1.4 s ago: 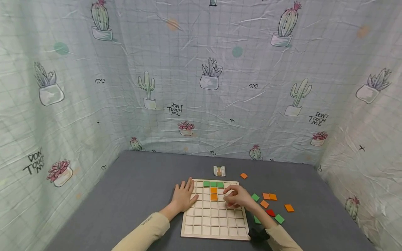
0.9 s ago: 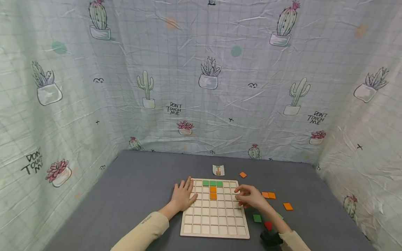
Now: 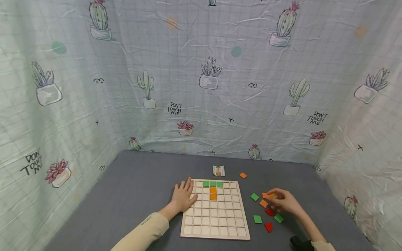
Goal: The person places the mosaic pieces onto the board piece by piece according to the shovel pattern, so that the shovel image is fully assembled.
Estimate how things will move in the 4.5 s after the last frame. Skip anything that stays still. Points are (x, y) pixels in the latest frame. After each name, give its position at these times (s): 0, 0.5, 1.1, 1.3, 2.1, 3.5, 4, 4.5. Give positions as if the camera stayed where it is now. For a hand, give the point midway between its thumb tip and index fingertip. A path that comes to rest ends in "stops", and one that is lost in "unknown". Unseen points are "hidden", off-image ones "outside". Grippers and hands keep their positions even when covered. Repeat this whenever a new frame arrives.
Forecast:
right hand: (267, 198) (277, 198) (275, 197) (274, 197) stops

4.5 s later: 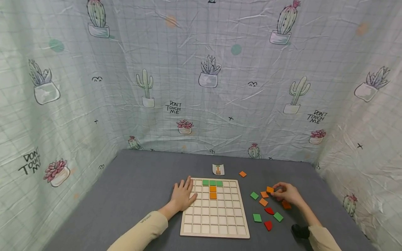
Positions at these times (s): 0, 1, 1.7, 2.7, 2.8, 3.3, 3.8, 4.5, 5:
yellow-orange square tile: (270, 190) (254, 195) (239, 200) (219, 206) (217, 206) (215, 204) stops
right hand: (271, 194) (256, 198) (240, 203) (219, 209) (218, 209) (215, 206) stops

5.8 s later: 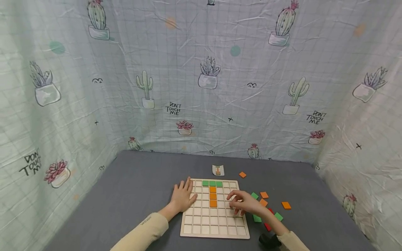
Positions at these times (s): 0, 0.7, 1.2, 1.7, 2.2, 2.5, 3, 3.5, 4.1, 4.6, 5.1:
yellow-orange square tile: (286, 205) (286, 205) (286, 205) (286, 205) (286, 205) (286, 205) (286, 204) (286, 204) (287, 203) (285, 202) (275, 197)
right hand: (227, 203) (254, 203) (271, 201) (285, 202) (291, 206) (288, 206) (287, 206) (287, 207) (288, 208) (287, 205) (277, 200)

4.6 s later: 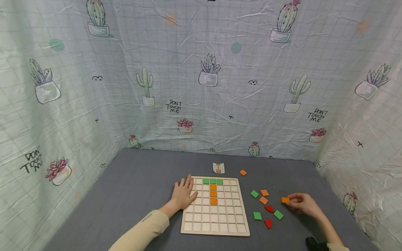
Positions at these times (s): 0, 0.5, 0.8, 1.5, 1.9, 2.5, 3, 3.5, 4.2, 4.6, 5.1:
yellow-orange square tile: (285, 200) (276, 196) (268, 197) (252, 200) (242, 203) (231, 208) (222, 209) (218, 208) (215, 208) stops
right hand: (287, 203) (277, 198) (270, 199) (253, 202) (244, 205) (231, 210) (224, 211) (219, 211) (215, 212) stops

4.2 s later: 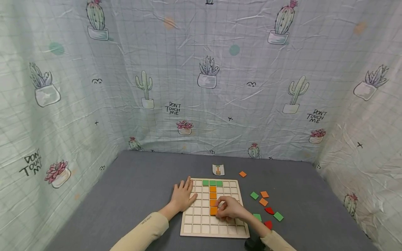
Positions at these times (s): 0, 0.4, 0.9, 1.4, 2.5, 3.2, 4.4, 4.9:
right hand: (214, 214) (214, 212) (214, 212) (214, 213) (219, 207) (234, 199) (246, 182) (245, 177)

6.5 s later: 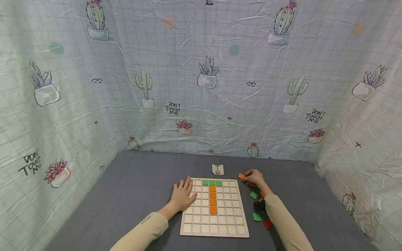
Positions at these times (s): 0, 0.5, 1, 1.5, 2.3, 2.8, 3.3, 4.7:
orange square tile: (241, 176) (241, 176) (242, 175) (243, 176) (241, 180) (235, 185) (231, 190) (207, 212)
right hand: (243, 179) (243, 179) (243, 179) (244, 179) (242, 182) (237, 187) (231, 193) (209, 214)

